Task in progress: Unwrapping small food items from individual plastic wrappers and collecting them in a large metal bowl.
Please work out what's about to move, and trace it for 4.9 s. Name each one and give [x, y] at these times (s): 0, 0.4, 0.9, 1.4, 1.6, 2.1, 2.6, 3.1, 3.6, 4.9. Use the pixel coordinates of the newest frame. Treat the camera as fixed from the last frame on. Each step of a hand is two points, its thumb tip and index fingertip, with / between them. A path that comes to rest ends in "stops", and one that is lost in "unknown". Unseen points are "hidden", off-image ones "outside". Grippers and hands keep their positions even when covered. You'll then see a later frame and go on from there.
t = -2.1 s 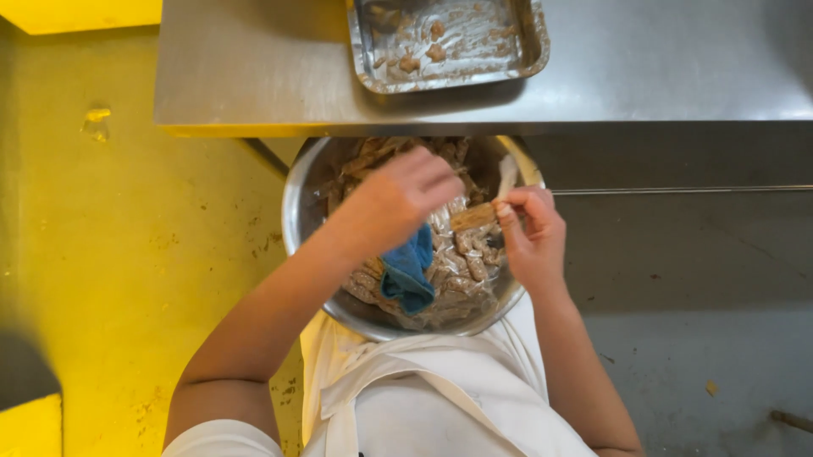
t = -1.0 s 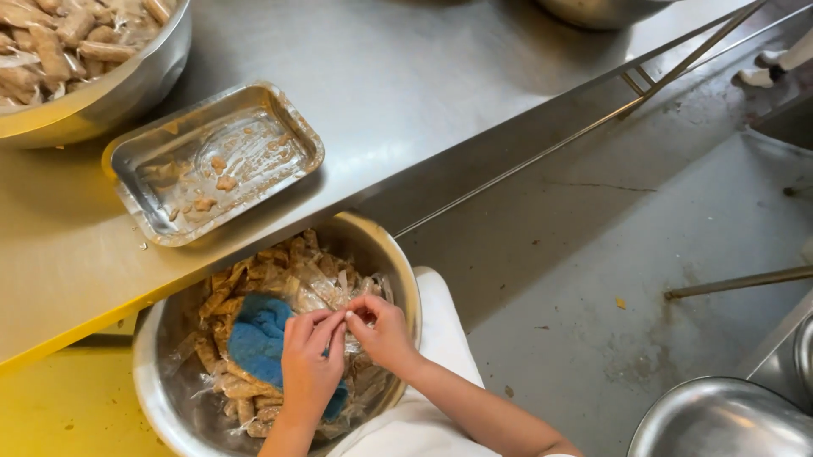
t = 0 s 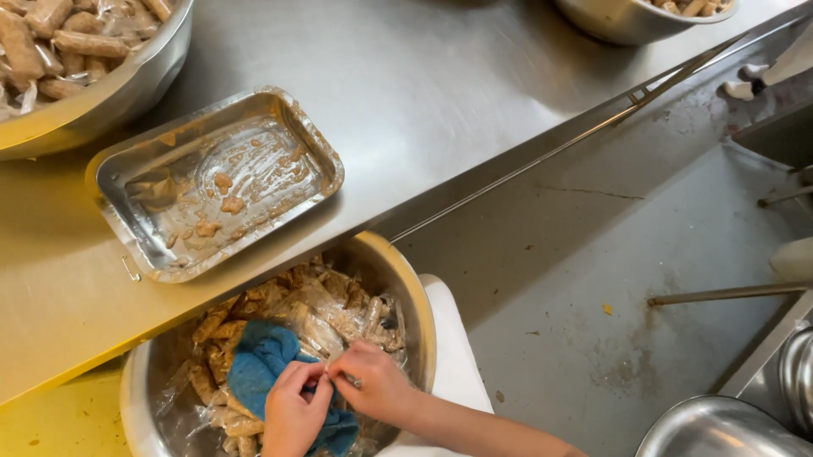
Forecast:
blue cloth: [267, 366] [267, 366] [294, 382] [314, 393] [316, 404] [312, 393] stops
small sausage in clear plastic wrapper: [335, 376] [326, 382] [361, 373] [318, 412] [292, 372] hidden hidden hidden hidden hidden
small sausage in clear plastic wrapper: hidden hidden hidden hidden hidden hidden [368, 322] [353, 414] [333, 379] [310, 394]
left hand: [324, 374]/[326, 371] [313, 377]/[315, 382] [280, 402]/[272, 398] [304, 412]/[302, 415] [295, 392]/[274, 372] [278, 293]/[254, 284] [380, 342]/[390, 332] [293, 335]/[319, 350] [323, 369]/[336, 365] [280, 376]/[304, 380]
right hand: [330, 373]/[328, 376] [327, 386]/[324, 393] [365, 352]/[352, 359] [328, 412]/[326, 424] [343, 372]/[330, 380] [402, 318]/[391, 310] [396, 309]/[374, 296] [351, 381]/[345, 390] [351, 379]/[335, 376] [336, 391]/[322, 400]

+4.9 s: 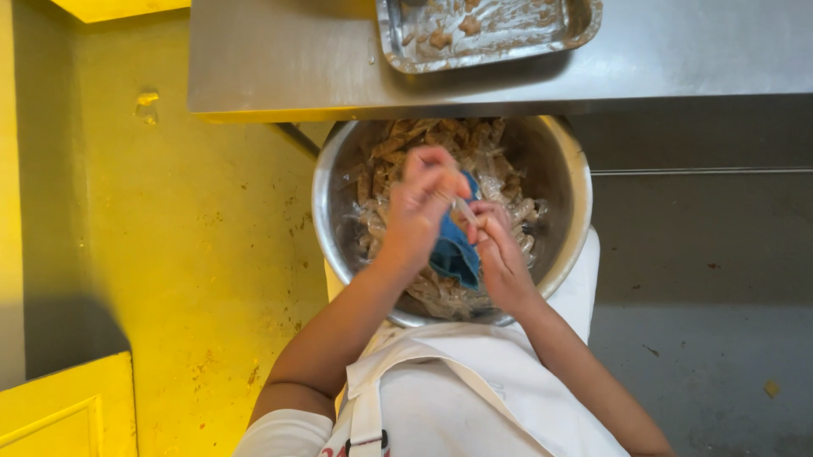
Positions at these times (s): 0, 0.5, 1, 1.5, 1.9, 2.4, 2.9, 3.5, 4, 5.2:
small sausage in clear plastic wrapper: [462, 216] [521, 200] [505, 217] [505, 228] [499, 237] [490, 242] [494, 248] [585, 251] [483, 230] [486, 246]
left hand: [454, 179]/[467, 197] [380, 97]/[373, 64] [497, 195]/[508, 194] [394, 91]/[399, 87] [454, 136]/[452, 139] [480, 225]/[495, 220] [480, 249]/[505, 227] [465, 95]/[460, 61] [482, 231]/[485, 224] [478, 244]/[485, 231]
right hand: [480, 231]/[464, 232] [525, 215]/[517, 212] [526, 191]/[519, 188] [525, 198]/[514, 200] [506, 217]/[495, 233] [489, 241]/[481, 254] [493, 247]/[483, 250] [586, 254]/[571, 263] [495, 240]/[491, 247] [493, 242]/[490, 242]

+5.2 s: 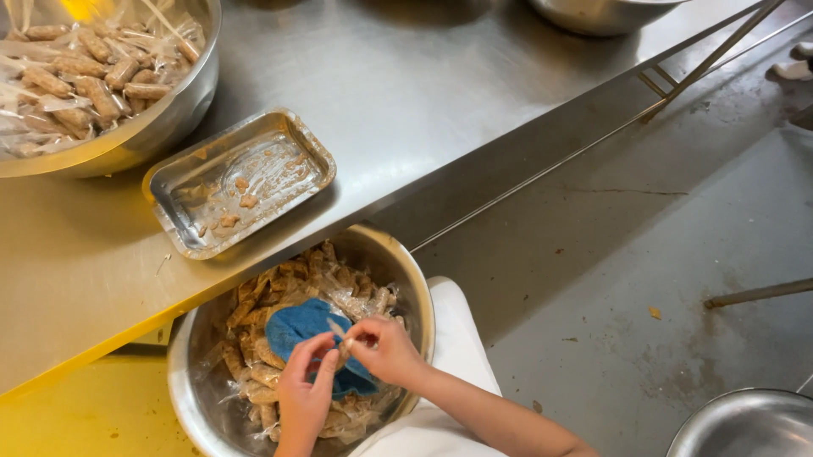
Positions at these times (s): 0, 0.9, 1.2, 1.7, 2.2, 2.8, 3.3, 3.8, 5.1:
blue cloth: [309, 335] [309, 335] [309, 335] [309, 335] [331, 335] [331, 355] stops
small sausage in clear plastic wrapper: [343, 349] [350, 359] [347, 365] [347, 380] [355, 342] [344, 369] [365, 322] hidden hidden
left hand: [333, 352]/[336, 337] [346, 361]/[343, 359] [345, 365]/[344, 359] [328, 348]/[334, 346] [345, 357]/[340, 338] [321, 355]/[324, 353] [352, 348]/[352, 318] [292, 292]/[293, 274] [270, 307]/[272, 299]
right hand: [349, 342]/[347, 344] [352, 356]/[353, 345] [349, 361]/[347, 359] [349, 365]/[340, 368] [362, 344]/[359, 351] [345, 377]/[346, 388] [383, 317]/[373, 310] [387, 336]/[377, 323] [385, 338]/[376, 328]

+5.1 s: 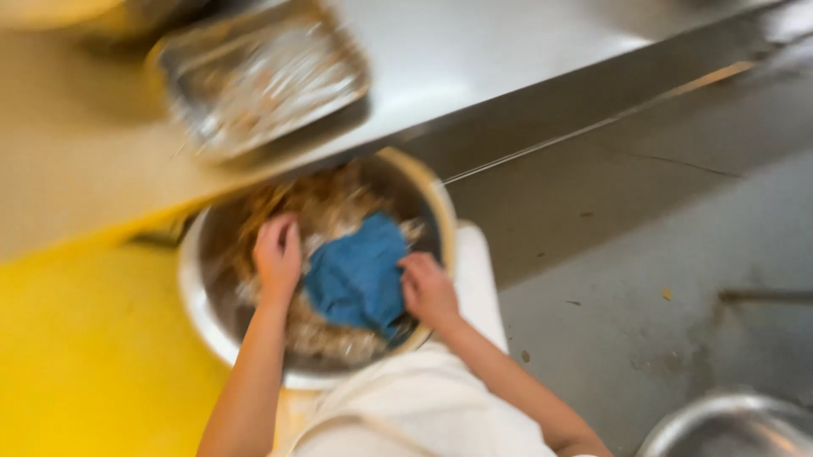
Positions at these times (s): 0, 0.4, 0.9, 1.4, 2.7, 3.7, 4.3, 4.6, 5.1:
small sausage in clear plastic wrapper: hidden hidden [279, 202] [328, 287] [343, 270] [378, 231] [386, 226] [382, 252] [382, 244]
left hand: [290, 226]/[292, 219] [283, 187]/[279, 191] [293, 212]/[297, 201] [274, 205]/[302, 221] [318, 243]/[338, 252] [200, 204]/[188, 198] [371, 238]/[364, 242] [201, 156]/[205, 152] [377, 267]/[397, 242]
right hand: [405, 278]/[398, 267] [403, 278]/[396, 267] [387, 255]/[377, 246] [333, 257]/[332, 267] [354, 274]/[343, 283] [385, 222]/[374, 220] [397, 214]/[389, 214] [392, 228]/[387, 235] [379, 254]/[374, 263]

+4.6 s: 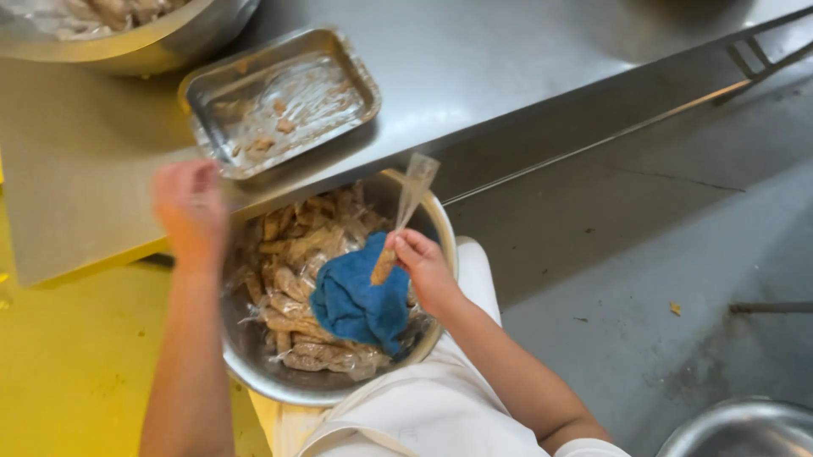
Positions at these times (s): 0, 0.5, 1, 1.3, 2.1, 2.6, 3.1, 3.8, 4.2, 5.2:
small sausage in clear plastic wrapper: [385, 263] [384, 255] [397, 277] [453, 264] [349, 253] [343, 285] [356, 255] [366, 269] [366, 266] [366, 291]
left hand: [219, 177]/[224, 173] [380, 276]/[398, 252] [385, 277]/[381, 270] [269, 170]/[248, 142] [351, 259]/[356, 259] [340, 262]/[339, 277] [345, 265]/[342, 250] [353, 264]/[351, 259] [355, 263]/[354, 266] [359, 297]/[352, 280]
right hand: [394, 240]/[389, 247] [382, 266]/[378, 274] [403, 275]/[400, 276] [451, 247]/[444, 255] [360, 229]/[359, 234] [353, 262]/[362, 265] [370, 244]/[366, 239] [369, 257]/[371, 240] [371, 261]/[364, 253] [376, 298]/[371, 300]

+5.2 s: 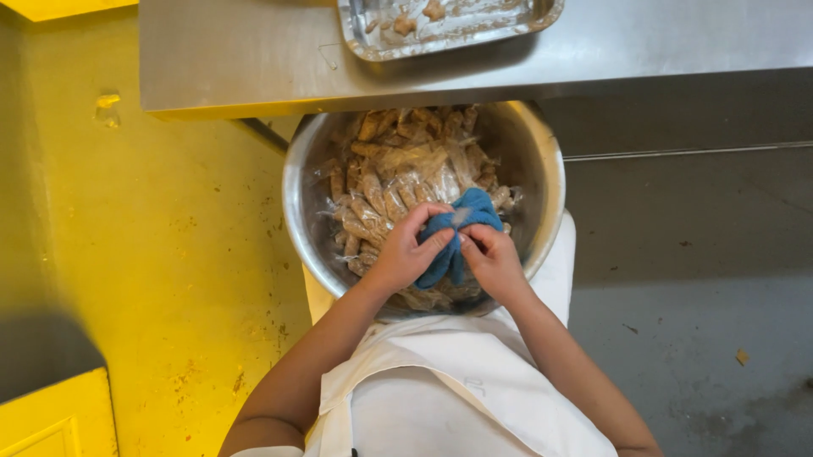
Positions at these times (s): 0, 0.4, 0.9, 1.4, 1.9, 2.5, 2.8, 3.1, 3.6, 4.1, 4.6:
blue cloth: [455, 234] [443, 235] [434, 206] stops
small sausage in clear plastic wrapper: [460, 228] [447, 246] [498, 215] hidden hidden hidden hidden hidden hidden hidden hidden
left hand: [456, 233]/[454, 213] [428, 214]/[428, 202] [498, 244]/[501, 195] [439, 114]/[453, 81] [405, 181]/[404, 171] [408, 178]/[404, 172] [407, 177]/[403, 172] [409, 176]/[405, 171] [409, 173]/[406, 172] [408, 175]/[406, 170] [410, 171]/[411, 158]
right hand: [463, 239]/[457, 239] [445, 250]/[440, 248] [519, 209]/[507, 198] [526, 228]/[523, 212] [523, 227]/[516, 219] [520, 227]/[514, 221] [523, 227]/[516, 222] [521, 228]/[514, 222] [520, 226]/[511, 220] [521, 224]/[514, 219] [505, 235]/[505, 226]

